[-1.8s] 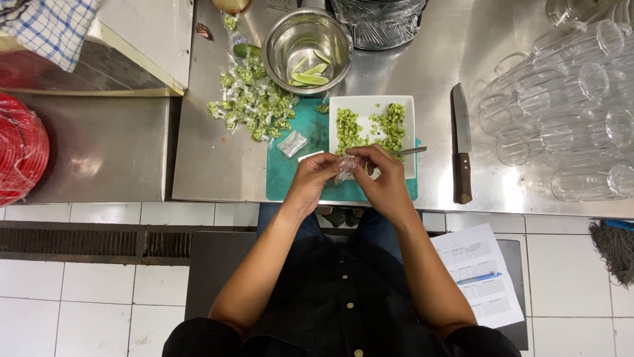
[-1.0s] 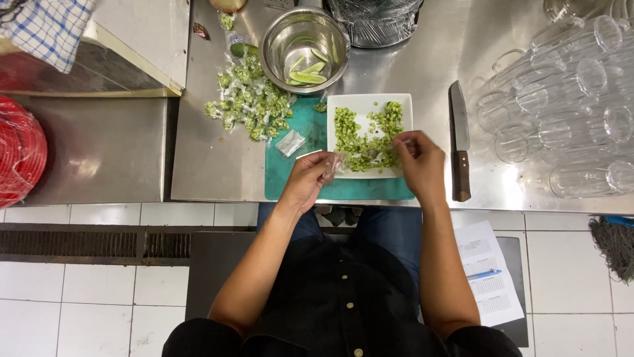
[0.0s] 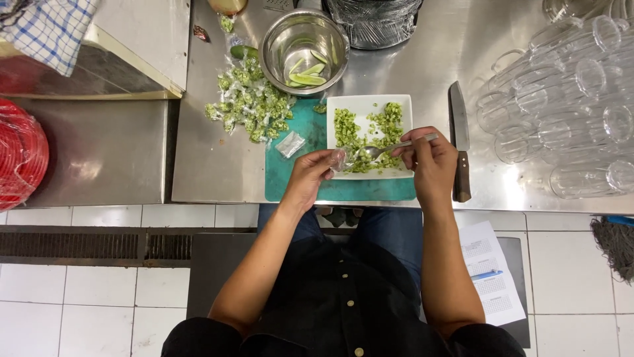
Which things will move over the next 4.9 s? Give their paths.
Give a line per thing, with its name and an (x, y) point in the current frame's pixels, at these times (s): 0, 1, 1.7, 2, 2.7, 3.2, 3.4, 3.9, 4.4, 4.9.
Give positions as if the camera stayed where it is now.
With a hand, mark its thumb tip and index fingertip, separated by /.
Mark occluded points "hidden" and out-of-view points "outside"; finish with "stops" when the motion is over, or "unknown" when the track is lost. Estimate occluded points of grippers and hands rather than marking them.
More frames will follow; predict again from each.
metal spoon: (396, 146) (389, 144) (378, 149) (388, 145) (380, 148) (372, 151) (369, 153) (365, 157) (366, 156) (390, 145)
small clear plastic bag: (336, 161) (341, 163) (334, 162) (339, 162) (342, 162) (348, 166) (350, 167) (346, 167) (348, 166) (341, 163)
left hand: (338, 157)/(341, 151) (340, 160)/(342, 155) (334, 157)/(337, 154) (336, 158)/(338, 153) (341, 160)/(343, 155) (350, 165)/(351, 159) (354, 166)/(355, 161) (350, 163)/(352, 158) (349, 162)/(353, 159) (339, 151)/(345, 151)
right hand: (417, 136)/(402, 140) (406, 137)/(394, 144) (385, 141)/(374, 146) (406, 138)/(391, 141) (393, 136)/(380, 145) (373, 141)/(362, 152) (369, 141)/(358, 154) (370, 148)/(363, 156) (372, 145)/(364, 155) (403, 132)/(393, 141)

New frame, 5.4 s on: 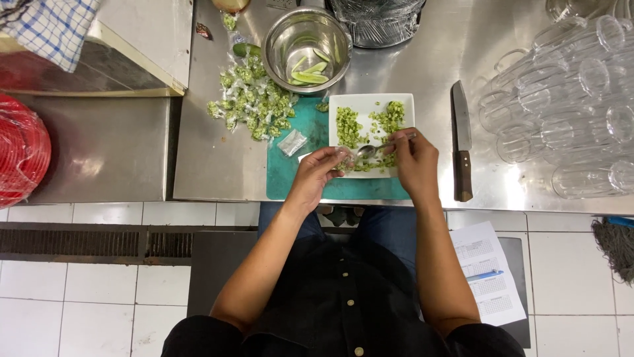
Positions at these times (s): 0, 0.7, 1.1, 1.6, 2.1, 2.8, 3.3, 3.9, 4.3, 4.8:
small clear plastic bag: (345, 160) (346, 161) (344, 165) (344, 160) (343, 161) (350, 166) (361, 168) (362, 169) (369, 166) (372, 164)
left hand: (343, 156)/(343, 151) (348, 159)/(349, 150) (348, 158)/(349, 154) (341, 153)/(343, 148) (346, 159)/(345, 152) (352, 160)/(352, 153) (360, 169)/(361, 152) (353, 170)/(365, 155) (360, 163)/(370, 171) (358, 165)/(372, 171)
right hand: (401, 134)/(387, 141) (387, 134)/(376, 143) (385, 140)/(376, 147) (398, 134)/(387, 139) (413, 148)/(411, 149) (353, 169)/(355, 163) (368, 156)/(367, 155) (371, 150)/(366, 154) (380, 142)/(374, 144) (383, 138)/(378, 140)

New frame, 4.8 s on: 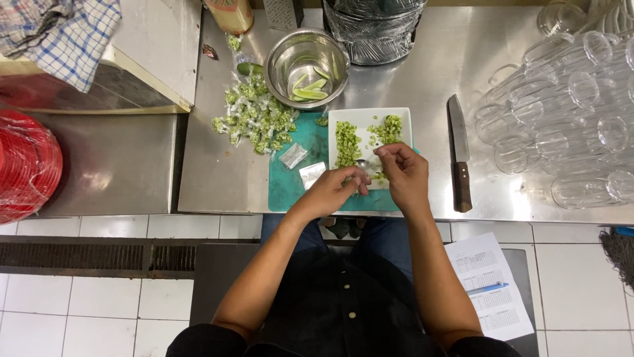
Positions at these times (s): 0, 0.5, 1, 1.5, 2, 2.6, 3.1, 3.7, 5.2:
small clear plastic bag: (371, 176) (360, 179) (362, 172) (359, 176) (363, 177) (359, 165) (382, 174) (372, 200) (356, 171)
left hand: (357, 177)/(370, 183) (354, 175)/(360, 183) (352, 175)/(355, 181) (351, 175)/(352, 187) (358, 177)/(350, 192) (357, 161)/(364, 157) (381, 172)/(385, 166) (370, 198)/(369, 198) (358, 165)/(355, 161)
right hand: (381, 150)/(376, 152) (370, 172)/(362, 169) (370, 165)/(373, 179) (369, 177)/(367, 181) (372, 173)/(353, 181) (367, 166)/(374, 182) (370, 179)/(368, 191) (365, 196)/(359, 191) (361, 167)/(362, 163)

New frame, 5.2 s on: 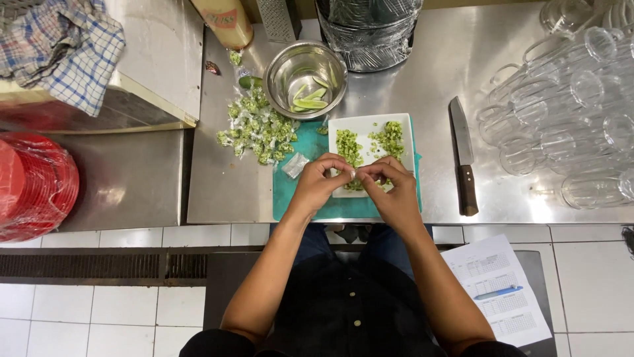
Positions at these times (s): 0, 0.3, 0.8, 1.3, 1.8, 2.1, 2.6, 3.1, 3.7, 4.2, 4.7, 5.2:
small clear plastic bag: (355, 179) (356, 181) (356, 179) (357, 177) (356, 178) (357, 178) (357, 176) (354, 176) (360, 179) (333, 153) (308, 129) (308, 129)
stack of small clear plastic bags: (295, 166) (295, 166) (295, 166) (295, 166) (295, 166) (295, 166) (295, 166) (295, 166) (295, 166) (295, 166) (297, 165) (335, 183)
left hand: (356, 174)/(353, 169) (356, 177)/(355, 171) (355, 175)/(355, 170) (356, 176)/(354, 173) (360, 178)/(354, 177) (360, 173)/(358, 173) (359, 172)/(360, 170) (359, 173)/(357, 174) (357, 179)/(370, 185) (297, 151)/(304, 147) (297, 170)/(288, 160) (338, 181)/(335, 173)
right hand: (359, 176)/(359, 172) (362, 173)/(363, 174) (360, 177)/(359, 174) (361, 178)/(362, 178) (357, 179)/(356, 179) (363, 176)/(363, 175) (364, 175)/(363, 173) (363, 176)/(365, 178) (367, 173)/(365, 174) (378, 167)/(375, 168) (372, 169)/(369, 168) (350, 173)/(346, 166)

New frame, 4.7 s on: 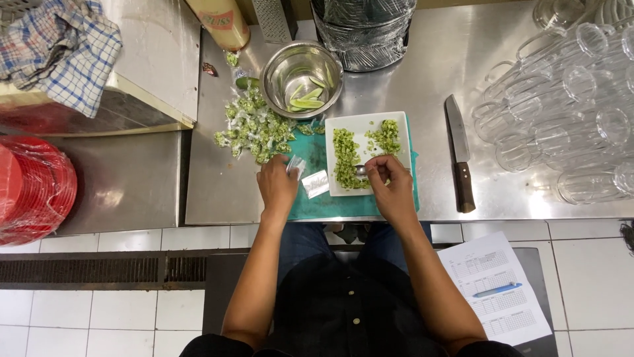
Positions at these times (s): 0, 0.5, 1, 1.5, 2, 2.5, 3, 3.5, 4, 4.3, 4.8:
stack of small clear plastic bags: (295, 166) (332, 182) (334, 183) (336, 183) (335, 184) (330, 180) (318, 174) (317, 173) (297, 165) stops
small clear plastic bag: hidden hidden hidden hidden hidden (358, 174) (340, 181) (337, 183) (348, 175) (346, 177) (344, 184)
left hand: (294, 170)/(286, 161) (336, 180)/(332, 172) (341, 184)/(340, 169) (336, 183)/(334, 171) (337, 186)/(337, 172) (325, 185)/(325, 173) (318, 177)/(317, 166) (326, 175)/(324, 165) (300, 165)/(279, 147) (339, 176)/(335, 157) (346, 193)/(342, 157)
right hand: (369, 167)/(366, 167) (347, 172)/(343, 164) (346, 175)/(342, 176) (359, 165)/(352, 164) (356, 166)/(351, 173) (393, 154)/(382, 158) (354, 161)/(347, 174) (341, 168)/(334, 179) (366, 160)/(359, 166) (353, 169)/(349, 164) (348, 176)/(346, 172)

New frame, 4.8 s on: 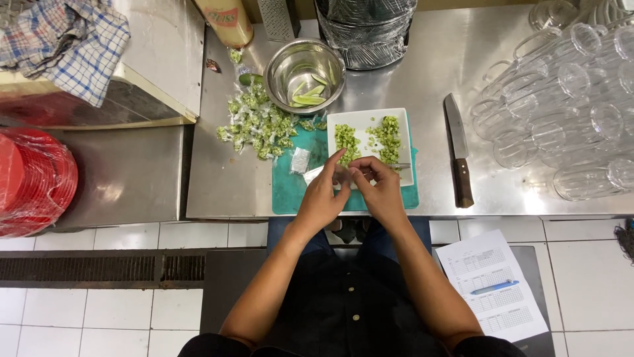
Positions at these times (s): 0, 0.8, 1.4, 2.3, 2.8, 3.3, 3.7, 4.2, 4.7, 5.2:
small clear plastic bag: (346, 176) (349, 181) (355, 185) (356, 180) hidden hidden hidden hidden hidden hidden
left hand: (348, 185)/(345, 149) (346, 180)/(348, 168) (345, 180)/(344, 179) (353, 176)/(353, 174) (346, 147)/(338, 126) (362, 142)/(340, 122) (366, 137)/(342, 116) (377, 149)/(370, 126) (371, 150)/(375, 142) (357, 150)/(370, 142)
right hand: (350, 168)/(349, 164) (351, 178)/(354, 174) (381, 174)/(370, 169) (362, 171)/(357, 177) (412, 143)/(405, 147) (398, 148)/(395, 149) (396, 152)/(398, 137) (383, 144)/(383, 147) (374, 147)/(378, 151) (377, 145)/(379, 156)

